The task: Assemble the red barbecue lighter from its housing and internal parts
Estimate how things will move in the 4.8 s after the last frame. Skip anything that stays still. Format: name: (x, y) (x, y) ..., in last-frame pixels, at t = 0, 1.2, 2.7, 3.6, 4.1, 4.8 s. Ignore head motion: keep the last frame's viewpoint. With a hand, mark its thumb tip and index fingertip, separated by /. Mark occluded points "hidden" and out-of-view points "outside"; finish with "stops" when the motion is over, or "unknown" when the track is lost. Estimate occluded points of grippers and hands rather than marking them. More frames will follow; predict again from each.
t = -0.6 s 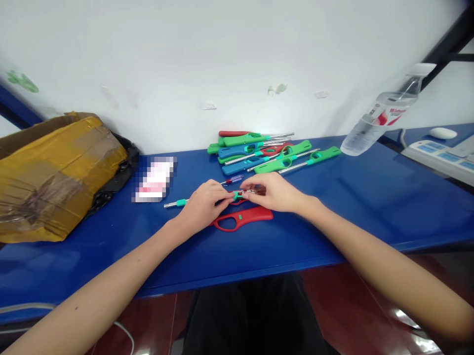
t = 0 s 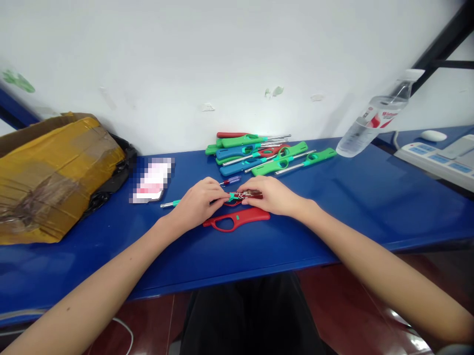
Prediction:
red lighter body with metal nozzle and internal parts: (239, 197) (239, 198) (238, 198) (239, 187) (239, 194) (240, 196)
small teal lighter trigger: (233, 197) (233, 198) (231, 197) (221, 183) (205, 168) (232, 196)
left hand: (228, 200)/(232, 200) (231, 201)/(235, 198) (226, 199)/(228, 201) (217, 183)/(225, 180) (202, 170)/(210, 167) (228, 198)/(231, 200)
right hand: (243, 202)/(237, 196) (243, 201)/(238, 197) (244, 202)/(240, 195) (250, 183)/(242, 188) (250, 196)/(242, 193) (248, 200)/(240, 194)

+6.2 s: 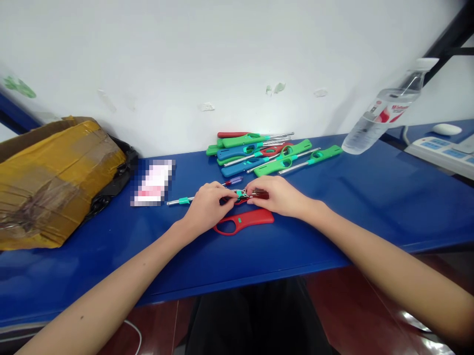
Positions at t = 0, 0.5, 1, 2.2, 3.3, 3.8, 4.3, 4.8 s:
left hand: (233, 199)/(238, 200) (232, 200)/(239, 202) (235, 202)/(239, 192) (235, 207)/(242, 203) (236, 205)/(235, 205) (237, 202)/(236, 202) (236, 202)/(240, 198) (239, 208)/(243, 202)
right hand: (249, 201)/(247, 198) (249, 203)/(245, 197) (249, 203)/(243, 195) (249, 202)/(243, 196) (249, 203)/(238, 195) (247, 202)/(237, 191) (248, 204)/(238, 196) (249, 204)/(237, 192)

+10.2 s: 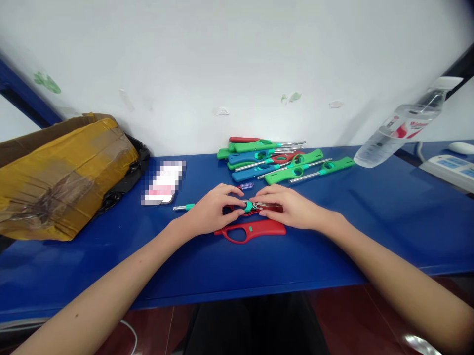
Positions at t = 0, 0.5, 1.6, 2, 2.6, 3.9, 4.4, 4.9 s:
left hand: (243, 212)/(248, 208) (244, 209)/(248, 209) (230, 209)/(244, 208) (237, 211)/(248, 205) (239, 210)/(248, 205) (241, 217)/(247, 210) (240, 213)/(245, 205) (227, 199)/(231, 190)
right hand: (262, 213)/(248, 204) (256, 206)/(246, 203) (255, 202)/(246, 202) (261, 199)/(253, 200) (259, 214)/(253, 210) (258, 213)/(254, 211) (267, 198)/(259, 191) (268, 206)/(258, 197)

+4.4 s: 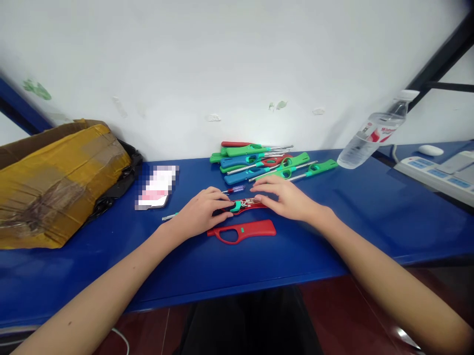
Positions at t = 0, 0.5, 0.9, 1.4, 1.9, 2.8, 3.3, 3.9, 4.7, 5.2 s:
red housing cover half: (244, 231) (244, 231) (241, 233) (240, 204) stops
left hand: (232, 215)/(237, 207) (219, 201)/(223, 193) (210, 212)/(216, 204) (210, 206)/(217, 206) (213, 208)/(220, 200) (220, 208)/(225, 203) (233, 211)/(234, 204) (235, 216)/(233, 207) (237, 215)/(235, 213) (234, 217)/(233, 212)
right hand: (257, 199)/(249, 194) (257, 207)/(248, 199) (250, 239)/(239, 233) (251, 206)/(241, 202) (248, 209)/(238, 204) (248, 207)/(237, 203) (248, 207)/(238, 202) (249, 212)/(245, 206) (250, 212)/(248, 208) (248, 210)/(242, 206)

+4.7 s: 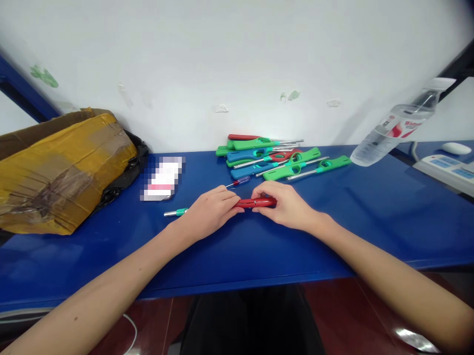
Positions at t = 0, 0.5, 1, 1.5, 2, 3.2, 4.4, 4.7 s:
left hand: (243, 209)/(241, 208) (240, 211)/(238, 206) (237, 210)/(232, 208) (234, 211)/(231, 205) (235, 210)/(231, 206) (229, 209)/(236, 203) (233, 204)/(237, 205) (235, 207)/(239, 200)

